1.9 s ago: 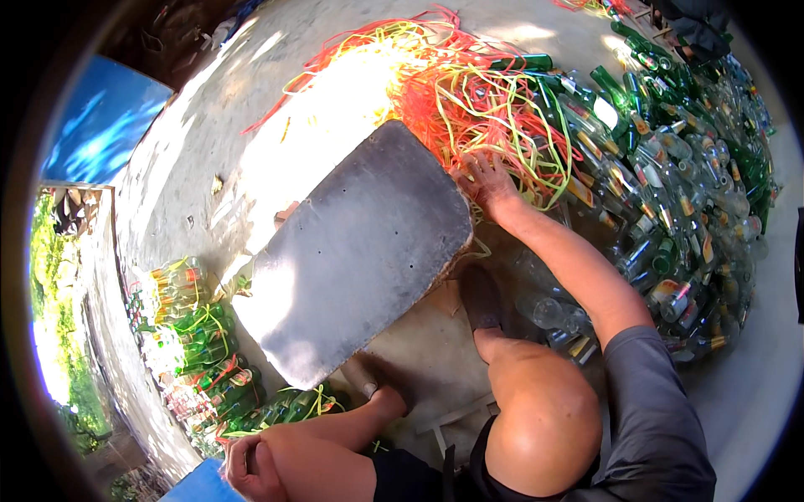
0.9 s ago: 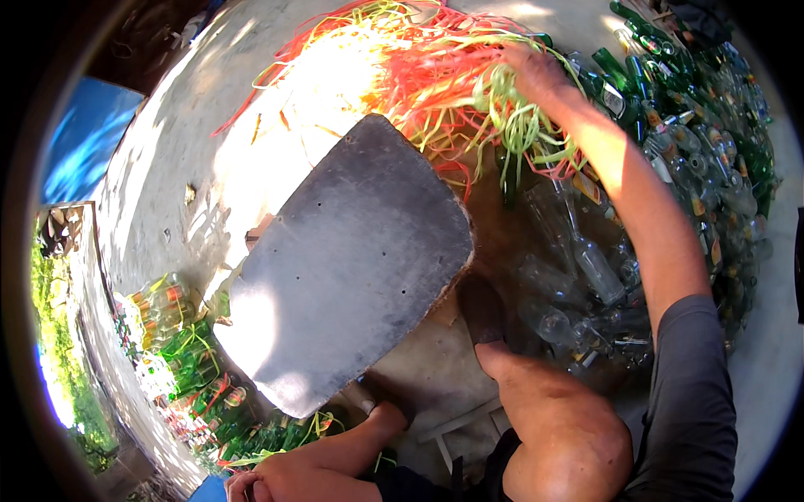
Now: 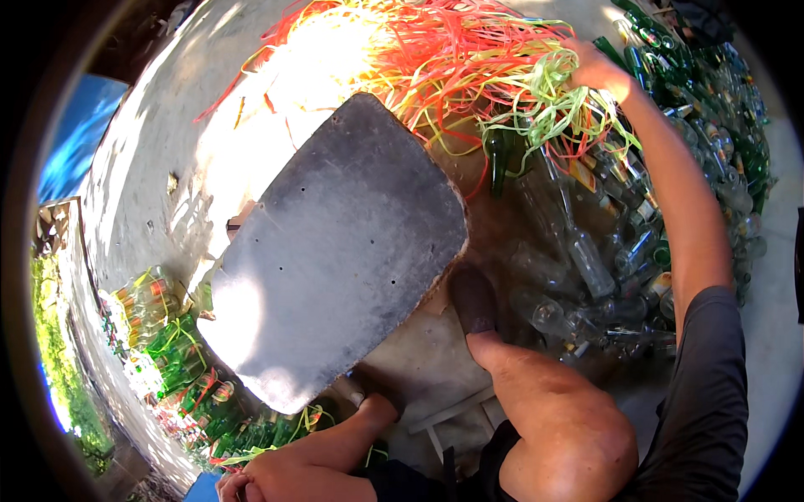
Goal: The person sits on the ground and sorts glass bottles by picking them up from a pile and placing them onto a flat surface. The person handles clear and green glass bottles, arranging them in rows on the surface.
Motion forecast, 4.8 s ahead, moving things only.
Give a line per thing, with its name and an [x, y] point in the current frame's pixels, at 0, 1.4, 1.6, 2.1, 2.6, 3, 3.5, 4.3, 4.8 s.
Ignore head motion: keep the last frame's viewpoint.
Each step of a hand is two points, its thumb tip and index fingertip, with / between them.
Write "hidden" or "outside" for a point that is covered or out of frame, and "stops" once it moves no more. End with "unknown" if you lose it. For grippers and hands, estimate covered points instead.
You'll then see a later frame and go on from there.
green glass bottle: [498, 158] [498, 158] [498, 158] [505, 151] [518, 151] [535, 156] [581, 217] [632, 247] [626, 237]
right hand: [566, 84]/[557, 45] [508, 202]/[504, 181] [493, 191]/[491, 175] [500, 185]/[497, 172] [527, 175]/[523, 163] [544, 146]/[542, 138] [620, 174]/[611, 168] [662, 227]/[658, 221] [656, 226]/[656, 218]

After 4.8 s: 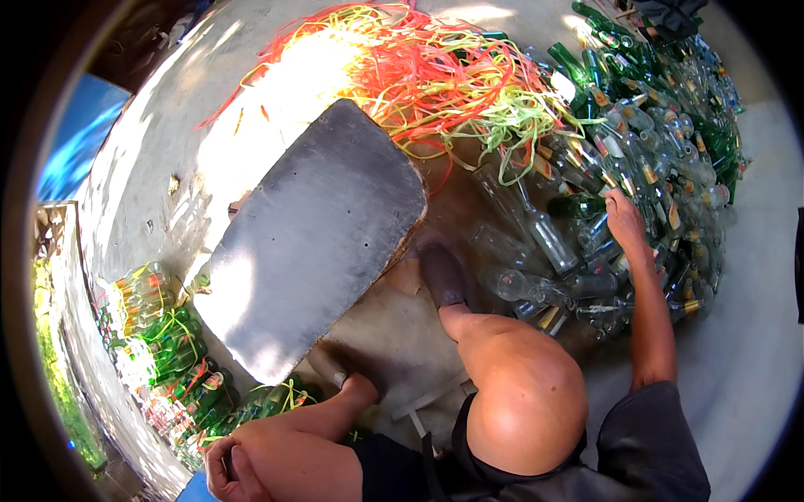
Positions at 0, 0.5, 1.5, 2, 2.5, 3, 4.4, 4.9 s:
tangle of red and yellow-green plastic straps: [408, 75] [408, 75] [379, 69] [402, 59] [396, 56] [383, 55] [392, 53] [412, 69]
left hand: [235, 444]/[230, 438] [238, 443]/[231, 435] [219, 411]/[216, 407] [216, 404]/[212, 399] [213, 402]/[209, 397] [213, 404]/[210, 398] [215, 416]/[211, 410] [196, 408]/[206, 401]
right hand: [608, 199]/[608, 193] [489, 188]/[484, 173] [372, 154]/[354, 135] [405, 93]/[401, 89] [448, 76]/[442, 65] [382, 105]/[372, 96] [445, 19]/[443, 11] [417, 156]/[412, 163]

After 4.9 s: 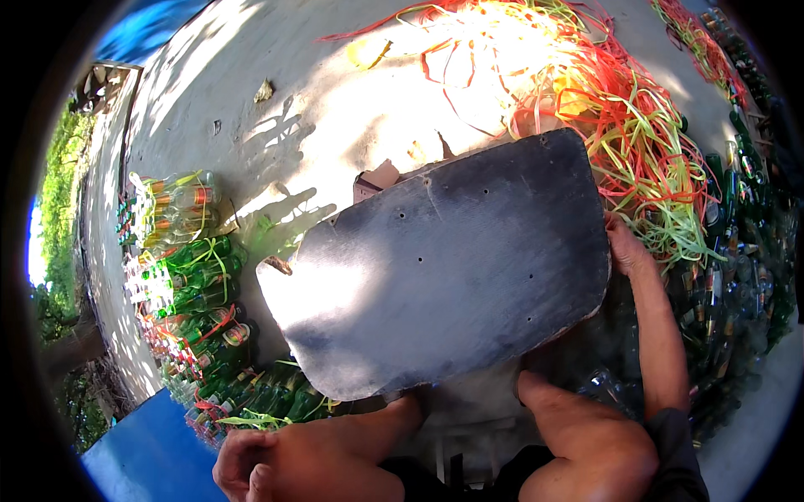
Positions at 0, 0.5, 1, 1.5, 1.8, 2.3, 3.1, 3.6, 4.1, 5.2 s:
dark gray flat board: [442, 266] [437, 264] [440, 262] [450, 257] [493, 255] [510, 249] [514, 239] stops
left hand: [263, 463]/[269, 441] [304, 347]/[300, 329] [302, 336]/[317, 318] [312, 334]/[323, 316] [354, 317]/[360, 294] [392, 300]/[399, 286] [356, 360]/[367, 342] [358, 444]/[369, 433] [337, 457]/[347, 448] outside
right hand: [587, 222]/[574, 221] [550, 255]/[535, 253] [535, 262]/[521, 258] [540, 264]/[526, 256] [586, 264]/[574, 249] [627, 261]/[606, 252] [624, 300]/[618, 290] [623, 379]/[623, 363] [611, 420]/[615, 411] [620, 425]/[623, 411]

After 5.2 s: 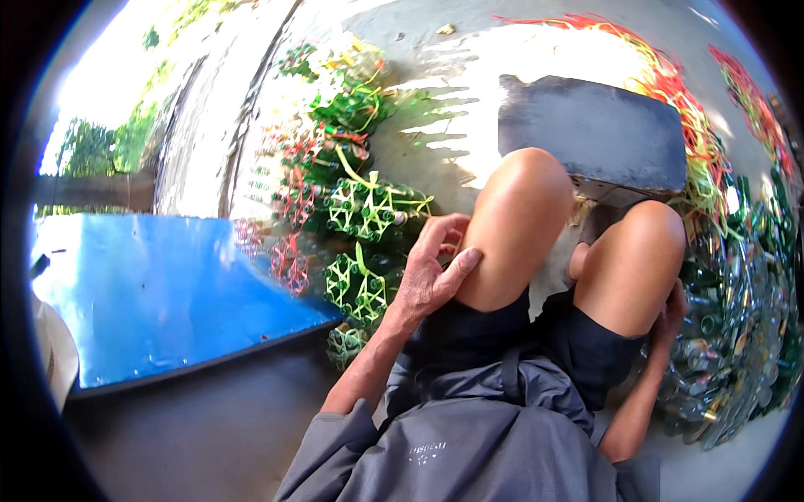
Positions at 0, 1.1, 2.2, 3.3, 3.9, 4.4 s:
clear glass bottle: hidden hidden hidden [599, 81] [580, 78] [583, 79]
left hand: [478, 251]/[468, 222] [473, 233]/[470, 226] [495, 243]/[469, 191] [536, 188]/[533, 161] [530, 187]/[527, 160] [530, 186]/[526, 161]
right hand: [659, 286]/[661, 275] [661, 267]/[665, 270] [667, 258]/[676, 265] [619, 55]/[628, 54] [590, 49]/[602, 48] [590, 49]/[602, 47]

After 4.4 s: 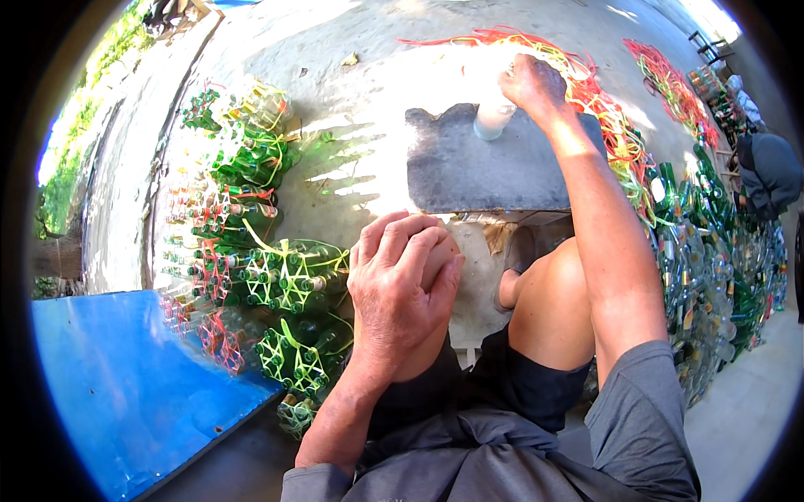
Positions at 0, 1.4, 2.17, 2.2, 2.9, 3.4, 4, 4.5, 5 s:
clear glass bottle: hidden hidden hidden hidden [577, 304] [595, 305] [579, 173] [509, 130] [498, 138]
left hand: [450, 261]/[444, 237] [445, 268]/[443, 240] [430, 256]/[425, 232] [427, 256]/[422, 232] [434, 253]/[425, 225] [433, 258]/[426, 229] [439, 261]/[433, 231] stops
right hand: [505, 75]/[517, 70] [497, 80]/[507, 71] [591, 181]/[593, 183] [596, 198]/[598, 199] [585, 306]/[595, 308] [612, 303]/[620, 303] [605, 161]/[618, 160] [533, 102]/[540, 92] [518, 108]/[528, 102]

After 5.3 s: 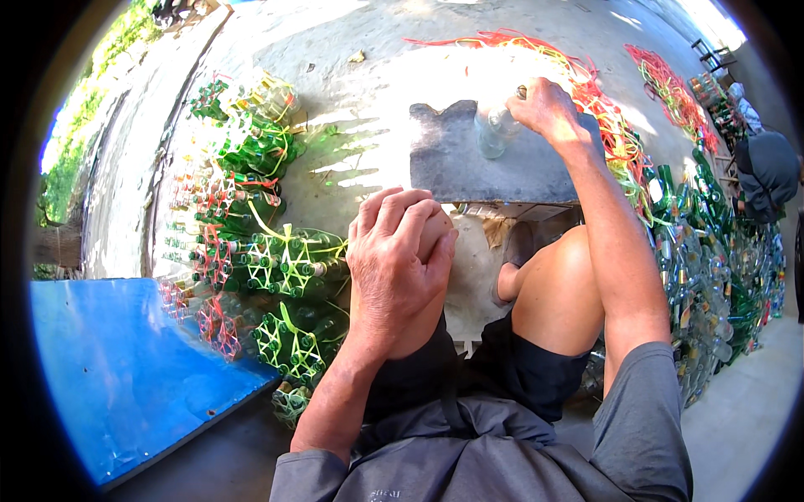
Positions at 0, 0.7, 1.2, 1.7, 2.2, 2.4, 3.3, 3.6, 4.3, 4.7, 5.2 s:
clear glass bottle: hidden hidden hidden hidden [651, 361] [651, 361] [651, 361] [651, 361] [655, 368] [660, 373] [691, 375]
left hand: [441, 236]/[438, 210] [443, 236]/[438, 210] [440, 238]/[436, 210] [419, 232]/[417, 204] [414, 228]/[409, 196] [414, 225]/[409, 195] [405, 215]/[395, 187] [415, 217]/[403, 188] [417, 221]/[403, 190] [404, 215]/[390, 185] [402, 224]/[394, 191]
right hand: [516, 100]/[526, 97] [511, 98]/[518, 91] [521, 105]/[531, 104] [597, 236]/[602, 248] [591, 331]/[593, 334] [581, 331]/[587, 330] [616, 342]/[627, 338] [631, 367]/[640, 369] [624, 369]/[623, 379] [618, 369]/[619, 378] [629, 364]/[632, 373]

